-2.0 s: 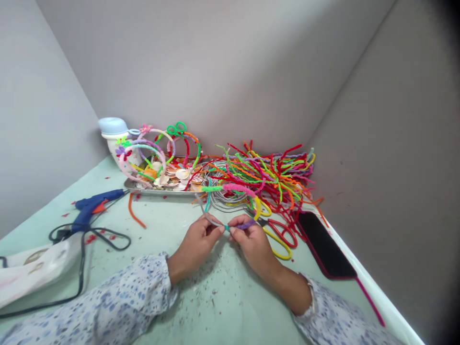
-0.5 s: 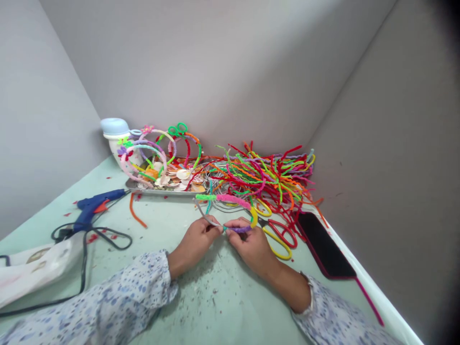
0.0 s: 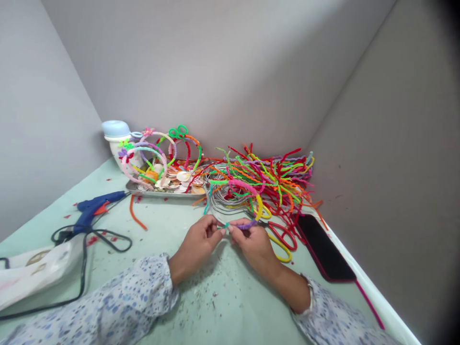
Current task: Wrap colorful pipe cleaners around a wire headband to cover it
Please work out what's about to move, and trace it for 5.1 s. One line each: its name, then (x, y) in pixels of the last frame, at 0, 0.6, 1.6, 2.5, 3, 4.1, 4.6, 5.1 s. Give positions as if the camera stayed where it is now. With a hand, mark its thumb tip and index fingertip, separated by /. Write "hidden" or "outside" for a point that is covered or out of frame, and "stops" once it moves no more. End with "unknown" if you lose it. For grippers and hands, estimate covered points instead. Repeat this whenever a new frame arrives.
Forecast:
wire headband with multicolored wrapping: (259, 202) (267, 198) (251, 205) stops
teal pipe cleaner: (206, 207) (205, 208) (184, 268) (174, 217) (188, 203) (204, 200) (207, 203) (197, 201)
left hand: (224, 229)/(223, 229) (226, 231)/(229, 226) (224, 230)/(228, 228) (226, 226)/(224, 234) (226, 229)/(219, 239) (226, 231)/(218, 241) (227, 231)/(220, 241) (226, 231)/(221, 231)
right hand: (230, 225)/(229, 226) (239, 222)/(236, 226) (234, 225)/(232, 233) (231, 228)/(231, 233) (230, 231)/(230, 235) (233, 228)/(234, 235) (233, 229)/(235, 235) (239, 222)/(239, 227)

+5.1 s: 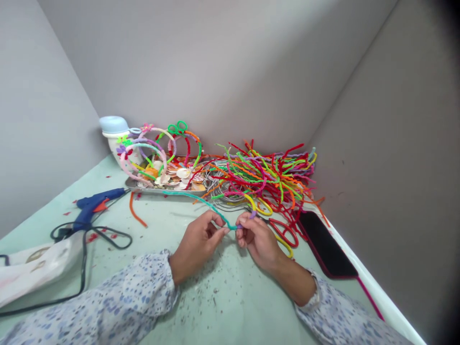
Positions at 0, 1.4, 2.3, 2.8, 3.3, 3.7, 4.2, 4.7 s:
teal pipe cleaner: (198, 198) (216, 199) (214, 204) (213, 204) (211, 207) stops
left hand: (227, 229)/(222, 228) (228, 231)/(233, 226) (227, 231)/(230, 233) (229, 231)/(231, 234) (229, 232)/(229, 239) stops

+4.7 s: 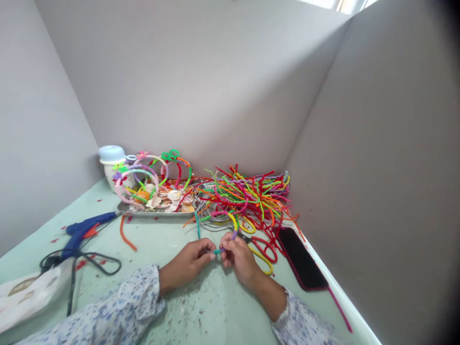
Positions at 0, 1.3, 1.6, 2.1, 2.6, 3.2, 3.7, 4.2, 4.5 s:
wire headband with multicolored wrapping: (234, 221) (236, 220) (236, 221) (237, 221) (236, 219) (242, 215) (238, 217) (240, 219) (241, 219)
left hand: (217, 254)/(217, 257) (214, 248)/(215, 250) (216, 254)/(217, 248) (214, 249)/(216, 249) (213, 247)/(214, 248) (215, 245)/(219, 246) (215, 240)/(212, 248) stops

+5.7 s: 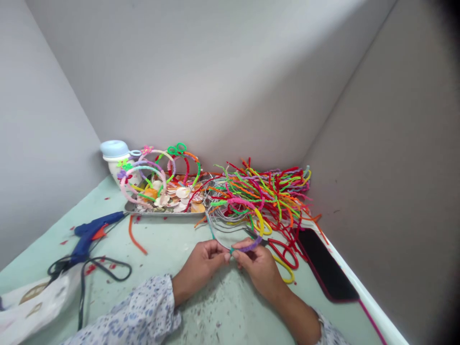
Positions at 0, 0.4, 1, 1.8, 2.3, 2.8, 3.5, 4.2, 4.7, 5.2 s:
wire headband with multicolored wrapping: (260, 220) (259, 223) (259, 230) (262, 236) (281, 215) (264, 219) (254, 225) stops
teal pipe cleaner: (211, 230) (213, 231) (214, 231) (215, 232) (215, 242) (195, 266) (190, 289) (191, 271) (194, 249) (198, 243)
left hand: (233, 254)/(228, 259) (231, 245)/(225, 265) (231, 250)/(225, 265) (230, 250)/(225, 265) (238, 282)/(241, 284) (227, 256)/(228, 259) (227, 254)/(230, 257) (231, 256)/(229, 263) (230, 254)/(228, 261) (231, 253)/(226, 266)
right hand: (234, 251)/(233, 250) (233, 253)/(231, 251) (232, 256)/(228, 252) (233, 257)/(226, 257) (246, 238)/(244, 239) (239, 246)/(237, 250) (234, 253)/(233, 260) stops

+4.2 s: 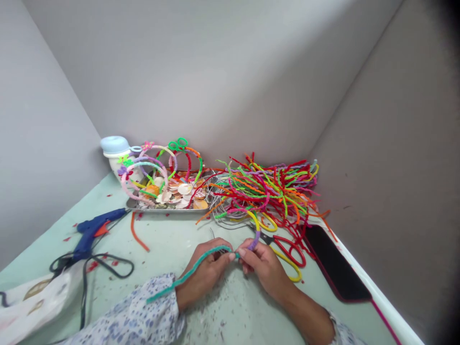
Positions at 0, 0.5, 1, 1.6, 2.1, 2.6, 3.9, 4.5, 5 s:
teal pipe cleaner: (194, 268) (197, 246) (201, 240) (204, 235) (205, 233) (206, 233) (211, 229) (209, 227) (213, 223)
left hand: (235, 253)/(233, 261) (235, 252)/(232, 259) (236, 250)/(230, 263) (236, 251)/(230, 262) (234, 253)/(228, 262) (232, 251)/(229, 257) (232, 255)/(233, 256) (231, 255)/(241, 254) (231, 254)/(241, 254)

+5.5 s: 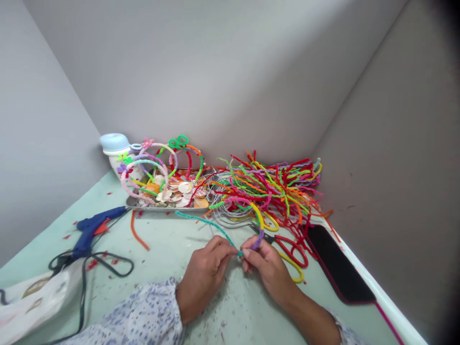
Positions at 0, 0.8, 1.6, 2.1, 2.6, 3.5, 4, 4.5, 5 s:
teal pipe cleaner: (213, 224) (216, 225) (217, 226) (214, 227) (214, 227) (213, 227) (216, 227) (222, 233) (225, 247)
left hand: (232, 254)/(241, 256) (232, 254)/(238, 256) (233, 255)/(240, 258) (232, 255)/(238, 260) (232, 256)/(238, 261) (233, 255)/(237, 263) (234, 254)/(239, 261) (220, 244)/(225, 226) (211, 231)/(209, 214)
right hand: (243, 248)/(245, 253) (245, 248)/(247, 253) (244, 249)/(246, 254) (244, 252)/(244, 255) (244, 252)/(244, 255) (243, 252)/(244, 257) (244, 250)/(246, 255) (250, 245)/(251, 249) (254, 244)/(254, 246)

